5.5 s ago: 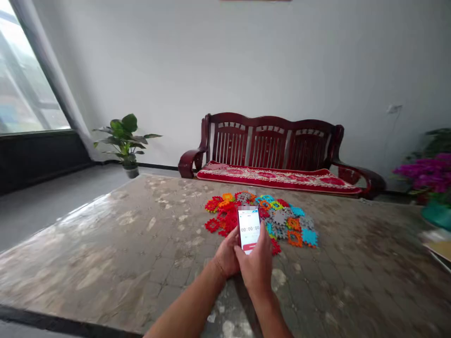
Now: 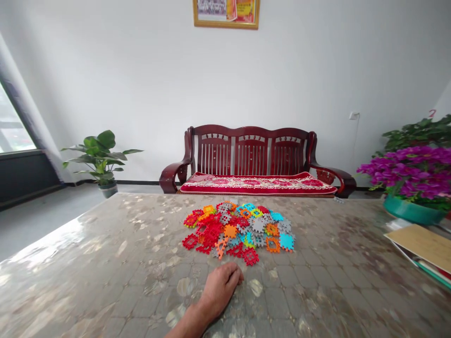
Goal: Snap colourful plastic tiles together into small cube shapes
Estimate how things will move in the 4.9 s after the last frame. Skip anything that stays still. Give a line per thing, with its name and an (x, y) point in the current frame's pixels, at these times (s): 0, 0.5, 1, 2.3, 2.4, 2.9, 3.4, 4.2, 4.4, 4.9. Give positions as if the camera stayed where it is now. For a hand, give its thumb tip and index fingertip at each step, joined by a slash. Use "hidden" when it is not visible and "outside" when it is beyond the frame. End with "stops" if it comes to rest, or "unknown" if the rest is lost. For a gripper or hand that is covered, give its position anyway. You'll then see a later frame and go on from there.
left hand: (237, 270)/(241, 284) (237, 269)/(240, 284) (242, 259)/(247, 257) (235, 251)/(236, 235) (242, 259)/(239, 239) (241, 260)/(237, 248) (237, 247)/(235, 246) (232, 244)/(235, 241) (223, 231)/(224, 228) (210, 217)/(209, 213)

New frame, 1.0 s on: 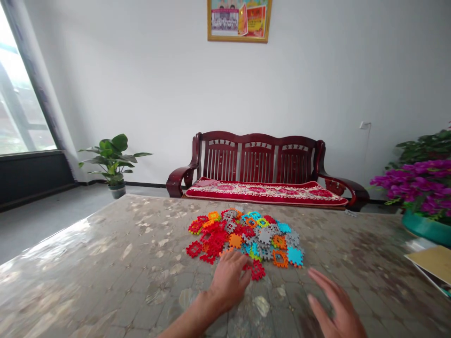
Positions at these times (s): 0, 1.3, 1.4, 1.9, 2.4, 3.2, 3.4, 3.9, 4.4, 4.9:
orange triangular tile: (203, 254) (203, 254) (203, 254) (203, 254) (203, 254) (203, 254) (203, 254) (203, 254) (208, 257) (214, 260)
left hand: (247, 271)/(253, 269) (240, 262)/(242, 244) (247, 272)/(245, 249) (246, 273)/(242, 259) (242, 258)/(240, 256) (237, 255)/(240, 251) (228, 240)/(230, 237) (215, 224)/(214, 220) (220, 272)/(221, 253) (216, 265)/(217, 257)
right hand: (315, 298)/(310, 278) (263, 247)/(263, 238) (265, 248)/(263, 238) (266, 249)/(260, 242) (265, 250)/(258, 244) (264, 250)/(255, 248) stops

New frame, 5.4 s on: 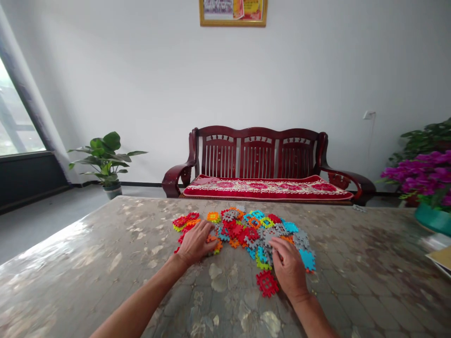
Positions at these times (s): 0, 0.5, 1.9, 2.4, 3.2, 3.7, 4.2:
pile of colourful plastic tiles: (245, 235) (241, 235) (240, 239) (237, 238) (233, 242) (232, 244) (236, 247)
orange triangular tile: (212, 240) (201, 253) stops
left hand: (215, 239)/(216, 230) (275, 300)/(267, 244) (274, 280)/(275, 257) (251, 252)/(255, 238) (194, 218)/(189, 214) (197, 220)/(198, 216) (194, 250)/(192, 231)
right hand: (276, 250)/(268, 243) (298, 243)/(303, 240) (274, 247)/(273, 250) (254, 228)/(253, 240) (238, 208)/(240, 205) (231, 216)/(230, 215) (277, 219)/(278, 217)

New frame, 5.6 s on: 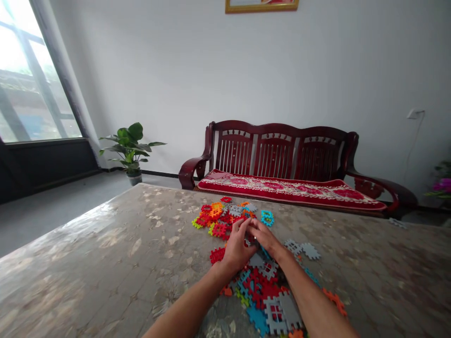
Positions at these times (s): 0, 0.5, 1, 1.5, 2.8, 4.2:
pile of colourful plastic tiles: (254, 263) (261, 266) (258, 264) (255, 257) (258, 257) (249, 240)
left hand: (252, 247)/(252, 220) (264, 277)/(262, 240) (278, 328)/(273, 268) (282, 292)/(283, 261) outside/(304, 300) (243, 236)/(254, 220)
right hand: (245, 224)/(242, 224) (284, 225)/(279, 227) (284, 240)/(284, 245) (277, 239)/(281, 240) (314, 267)/(305, 259) (291, 250)/(290, 231)

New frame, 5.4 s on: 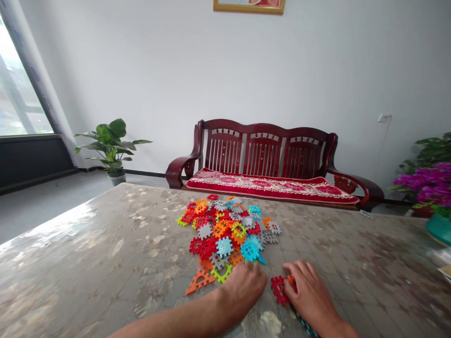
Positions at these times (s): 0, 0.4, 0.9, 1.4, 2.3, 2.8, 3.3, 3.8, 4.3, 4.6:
pile of colourful plastic tiles: (228, 235) (228, 235) (227, 240) (227, 240) (228, 242) (228, 244) (227, 247) (228, 249) (234, 252) (236, 251)
red square window tile: (280, 289) (275, 259) (257, 296) stops
orange square window tile: (291, 281) (282, 259) (278, 291) stops
left hand: (253, 287)/(259, 286) (240, 244)/(248, 242) (202, 204)/(199, 201) (200, 203)/(200, 213) (224, 208)/(225, 206) (206, 211)/(204, 203) (206, 238)/(201, 213) (213, 227)/(211, 209) (228, 227)/(231, 210) (222, 289)/(227, 236)
right hand: (289, 280)/(283, 271) (281, 251)/(276, 255) (250, 207)/(248, 202) (226, 200)/(226, 202) (232, 201)/(229, 203) (227, 202)/(225, 208) (212, 204)/(214, 211) (214, 200)/(212, 203) (244, 197)/(238, 198) (259, 210)/(255, 209)

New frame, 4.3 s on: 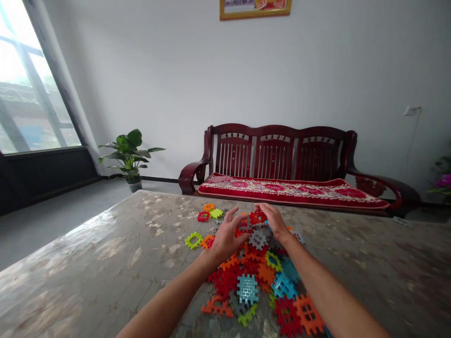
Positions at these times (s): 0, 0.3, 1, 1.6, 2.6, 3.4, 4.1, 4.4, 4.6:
pile of colourful plastic tiles: (254, 265) (255, 263) (251, 261) (249, 259) (248, 258) (242, 252) (249, 252) stops
red square window tile: (288, 315) (288, 315) (288, 315) (288, 315) (288, 315) (288, 315) (288, 315) (315, 317) (306, 303)
orange square window tile: (309, 315) (309, 315) (309, 315) (309, 315) (309, 315) (309, 315) (309, 315) (322, 304) (309, 290)
left hand: (245, 236)/(247, 217) (244, 307)/(244, 247) (248, 301)/(251, 258) (251, 249)/(254, 237) outside/(290, 292) (288, 283)/(292, 278) (224, 219)/(220, 209) (206, 232)/(197, 231) (209, 235)/(202, 236)
right hand: (261, 204)/(254, 205) (276, 217)/(272, 216) (251, 231)/(251, 227) (253, 222)/(250, 221) (280, 234)/(278, 236) (277, 254)/(280, 252) (303, 266)/(297, 238) (317, 330)/(306, 278) (308, 305)/(301, 286)

